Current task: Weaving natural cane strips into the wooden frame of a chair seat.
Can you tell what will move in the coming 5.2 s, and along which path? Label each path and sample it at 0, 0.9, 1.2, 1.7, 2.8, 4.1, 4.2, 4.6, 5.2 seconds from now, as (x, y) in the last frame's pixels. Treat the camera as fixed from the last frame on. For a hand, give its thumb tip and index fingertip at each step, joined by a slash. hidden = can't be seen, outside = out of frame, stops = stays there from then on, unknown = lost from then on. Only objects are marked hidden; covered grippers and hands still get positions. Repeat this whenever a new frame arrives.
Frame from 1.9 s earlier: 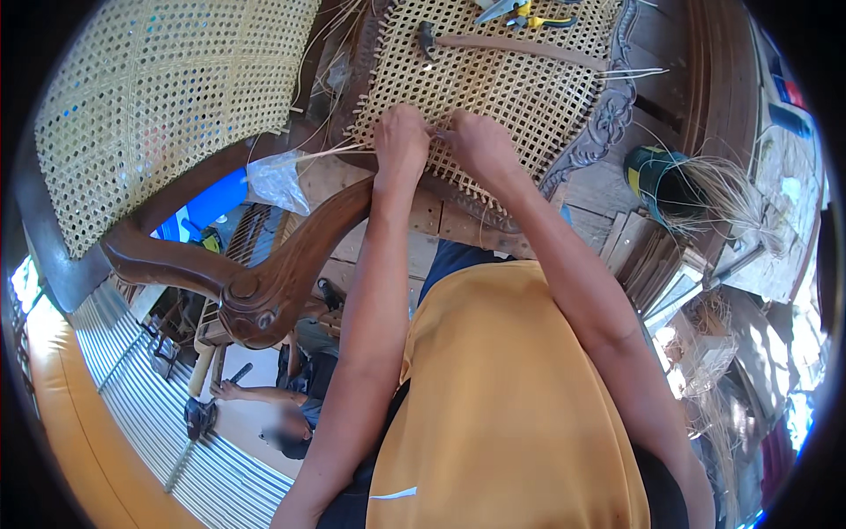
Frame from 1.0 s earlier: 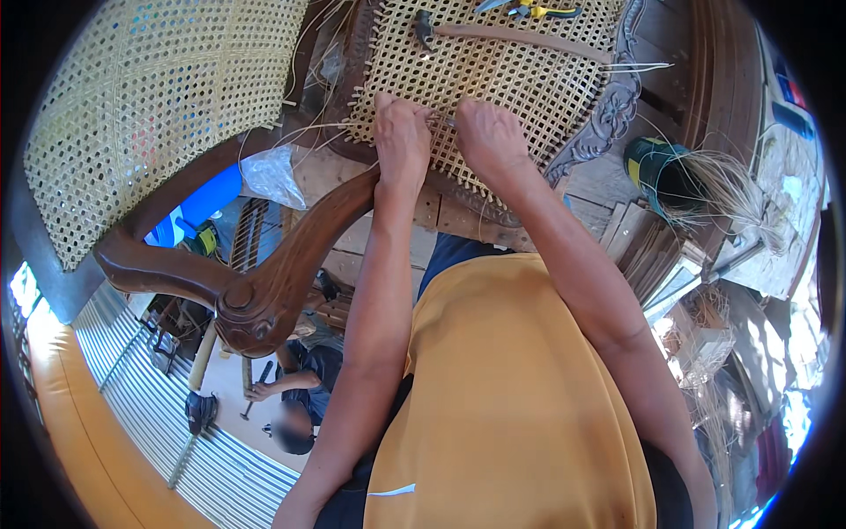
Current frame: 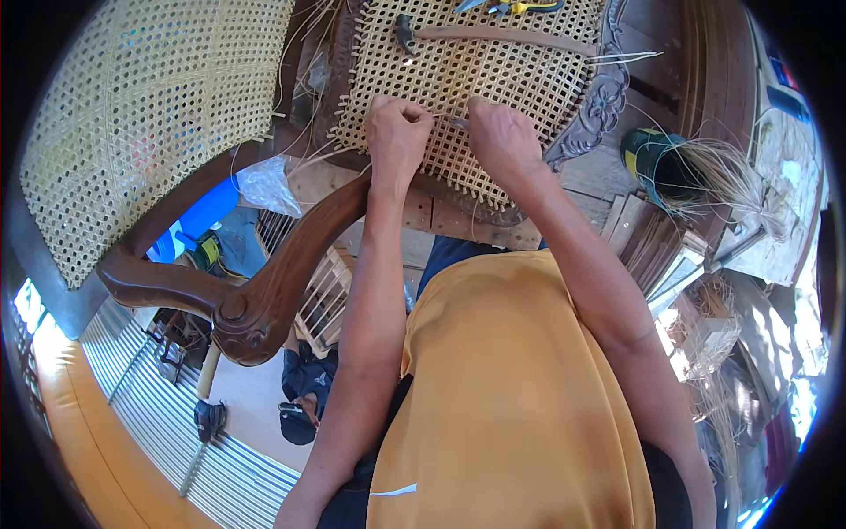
small metal weaving tool: (457, 122) (488, 113) (462, 115) (457, 114) (689, 68) (640, 53) (651, 61) (744, 76) (550, 215)
long thin cane strip: (324, 156) (470, 110) (448, 111) (450, 114) (636, 84) (601, 65) (562, 78) (659, 94) (470, 232)
left hand: (423, 114)/(421, 115) (473, 117)/(466, 106) (438, 109)/(432, 111) (450, 116)/(441, 114) (390, 142)/(380, 146) (396, 139)/(387, 131) (421, 117)/(411, 108) (571, 107)/(556, 120) (535, 234)/(533, 228)
right hand: (477, 123)/(483, 120) (490, 110)/(512, 112) (482, 118)/(486, 115) (473, 107)/(493, 106) (683, 77)/(683, 62) (641, 64)/(646, 57) (652, 68)/(659, 61) (733, 92)/(731, 88) (560, 219)/(568, 205)

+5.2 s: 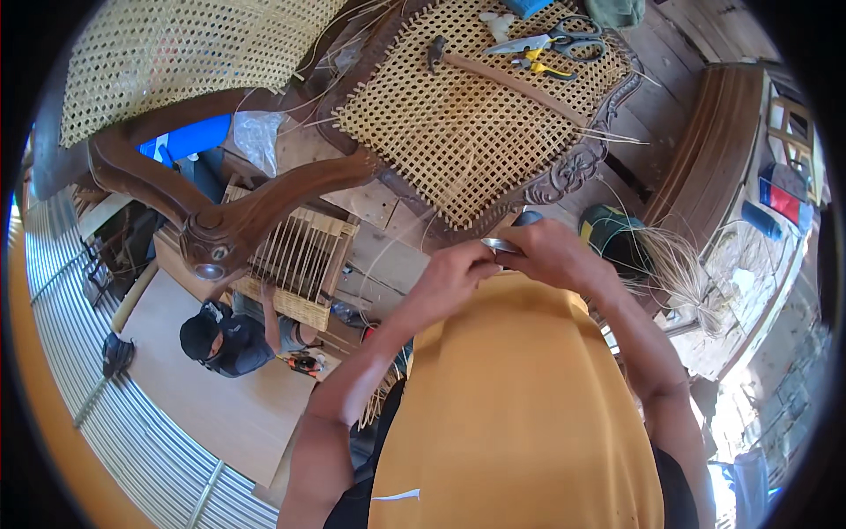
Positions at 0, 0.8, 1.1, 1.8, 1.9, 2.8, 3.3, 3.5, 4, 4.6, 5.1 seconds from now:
small metal weaving tool: (498, 245) (465, 139) (459, 137) (475, 139) (471, 139) (494, 139) (478, 135) (480, 135) (485, 134) stops
long thin cane strip: (423, 238) (460, 223) (448, 224) (455, 227) (448, 228) (459, 195) (457, 198) (456, 197) stops
left hand: (480, 257)/(480, 252) (440, 126)/(431, 124) (442, 126)/(436, 125) (456, 128)/(453, 126) (447, 126)/(443, 125) (483, 136)/(478, 131) (469, 127)/(462, 127) (454, 123)/(450, 120) (477, 133)/(480, 117) (466, 125)/(460, 124) (480, 128)/(475, 125)
right hand: (506, 250)/(517, 241) (477, 144)/(484, 143) (473, 139)/(479, 139) (484, 145)/(495, 145) (484, 145)/(493, 144) (501, 142)/(515, 143) (490, 135)/(501, 139) (491, 140)/(495, 137) (520, 134)/(539, 136) (504, 139)/(508, 137) (494, 132)/(508, 137)

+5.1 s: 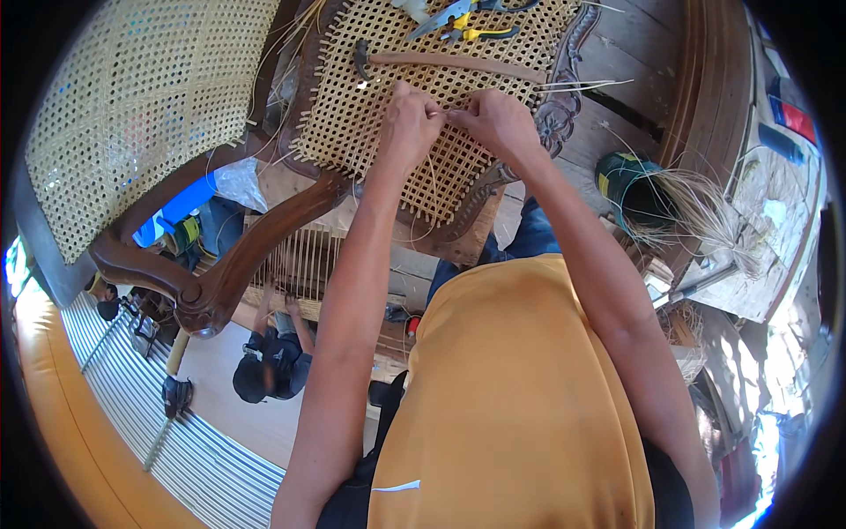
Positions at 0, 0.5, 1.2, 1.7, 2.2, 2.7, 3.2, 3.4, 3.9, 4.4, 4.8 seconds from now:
small metal weaving tool: (448, 115) (497, 104) (663, 65) (462, 111) (573, 72) (682, 102) (769, 175) (760, 169) (699, 147) (607, 129) (516, 125)
long thin cane strip: (432, 185) (438, 197) (571, 84) (589, 90) (534, 93) (632, 107) (688, 115) (674, 92) (690, 138) (566, 214) (487, 220)
left hand: (441, 115)/(435, 112) (385, 152)/(373, 136) (400, 123)/(382, 116) (405, 136)/(391, 146) (390, 139)/(382, 137) (581, 110)/(575, 101) (570, 464)/(579, 443) outside (610, 145)/(606, 120) (484, 202)/(480, 208) (414, 177)/(423, 178)
right hand: (455, 115)/(475, 115) (497, 114)/(512, 107) (660, 82)/(663, 80) (485, 107)/(479, 102) (581, 87)/(586, 79) (688, 118)/(684, 110) (755, 166)/(754, 168) (750, 166)/(749, 165) (787, 209)/(786, 205) (647, 205)/(641, 197) (519, 141)/(527, 132)

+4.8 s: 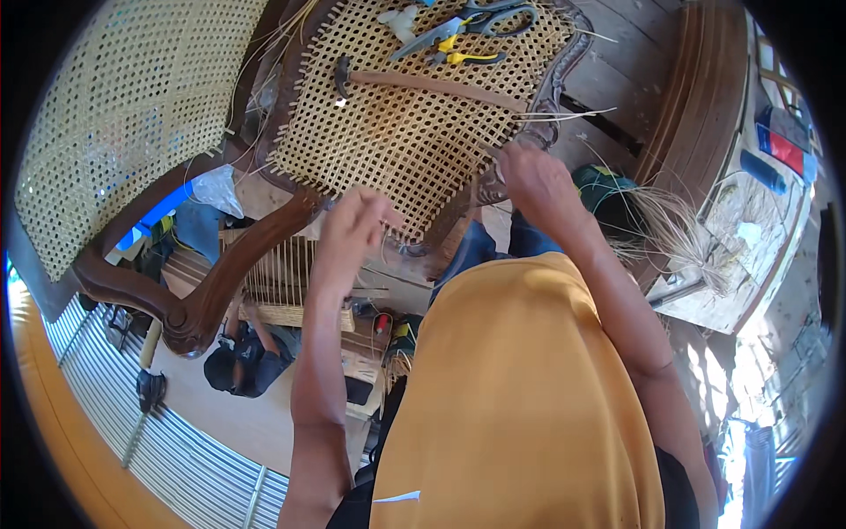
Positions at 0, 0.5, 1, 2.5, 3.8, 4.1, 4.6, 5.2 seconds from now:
small metal weaving tool: (492, 151) (447, 140) (481, 136) (470, 137) (480, 135) (474, 133) (478, 131) (485, 119)
long thin cane strip: (456, 245) (426, 135) (469, 135) (453, 171) (456, 170) (452, 171) (456, 169) (495, 146)
left hand: (388, 200)/(397, 200) (417, 132)/(407, 132) (461, 138)/(456, 130) (449, 131)/(441, 129) (456, 127)/(451, 127) (454, 123)/(448, 124) (459, 119)/(450, 116) (462, 128)/(454, 127)
right hand: (494, 167)/(502, 158) (466, 143)/(469, 140) (482, 133)/(500, 136) (484, 139)/(492, 136) (497, 140)/(501, 134) (492, 132)/(496, 129) (489, 129)/(500, 129) (538, 129)/(557, 130)

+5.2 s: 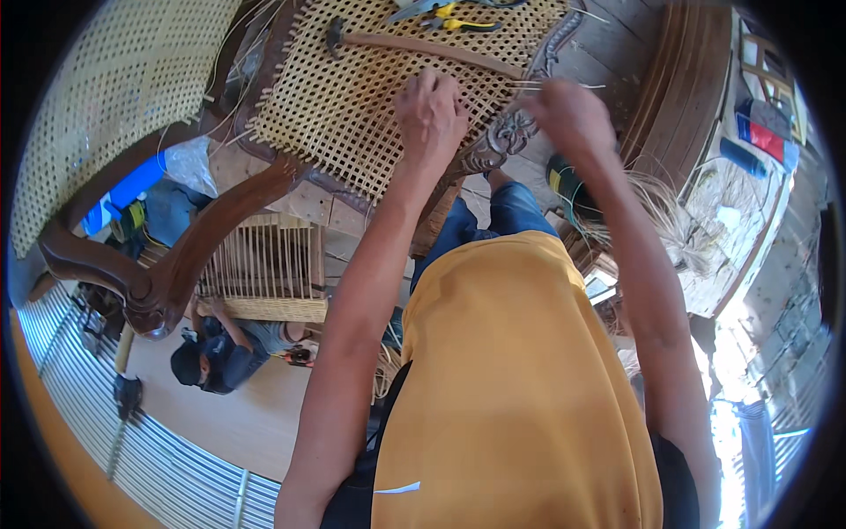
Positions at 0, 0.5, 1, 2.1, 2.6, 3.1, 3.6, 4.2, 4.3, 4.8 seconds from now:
small metal weaving tool: (477, 90) (482, 80) (667, 112) (508, 88) (638, 136) (555, 165) (514, 111) (481, 107) stops
long thin cane strip: (486, 116) (393, 122) (596, 106) (458, 102) (607, 142) (510, 182) (472, 99) (459, 156) (460, 154) (469, 90)
left hand: (454, 97)/(446, 95) (333, 158)/(330, 158) (414, 105)/(401, 111) (394, 113)/(392, 109) (581, 125)/(570, 119) (490, 200)/(481, 195) (435, 106)/(432, 105) (460, 95)/(454, 91) (464, 97)/(457, 93) (455, 88)/(448, 87)
right hand: (531, 101)/(549, 103) (490, 96)/(498, 83) (654, 124)/(655, 117) (524, 99)/(526, 93) (635, 146)/(638, 147) (555, 180)/(562, 173) (522, 115)/(529, 114) (493, 107)/(502, 95) stops

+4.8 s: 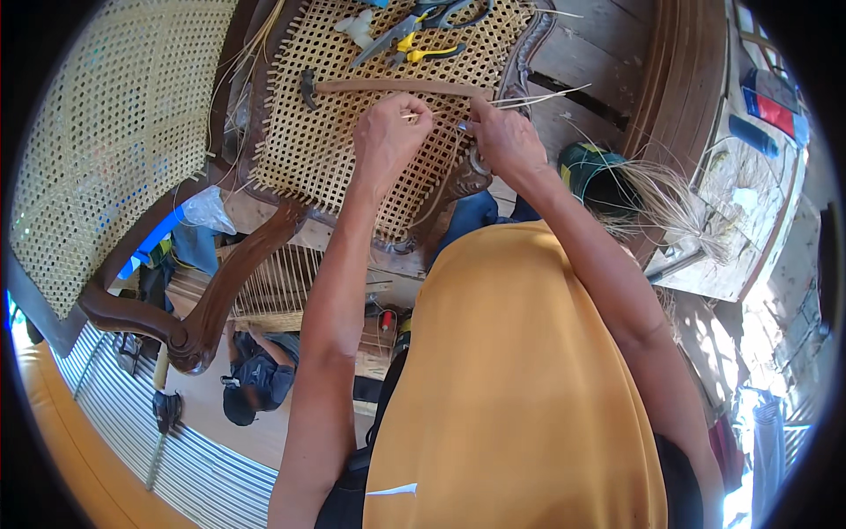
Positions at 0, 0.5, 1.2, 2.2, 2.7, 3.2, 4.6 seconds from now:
small metal weaving tool: (464, 127) (461, 126) (495, 121) hidden hidden (536, 72) (522, 111)
long thin cane strip: (443, 116) (451, 165) (486, 120) (479, 118) (494, 107) (508, 97) (492, 111)
left hand: (428, 117)/(422, 116) (433, 119)/(427, 116) (479, 125)/(473, 114) (463, 110)/(462, 106) (493, 115)/(487, 102) (461, 104)/(453, 105) (448, 114)/(440, 120)
right hand: (468, 125)/(481, 118) (467, 123)/(479, 118) (507, 120)/(526, 115) (501, 108)/(503, 102) (522, 107)/(531, 93) (540, 80)/(544, 89) (528, 112)/(517, 98)

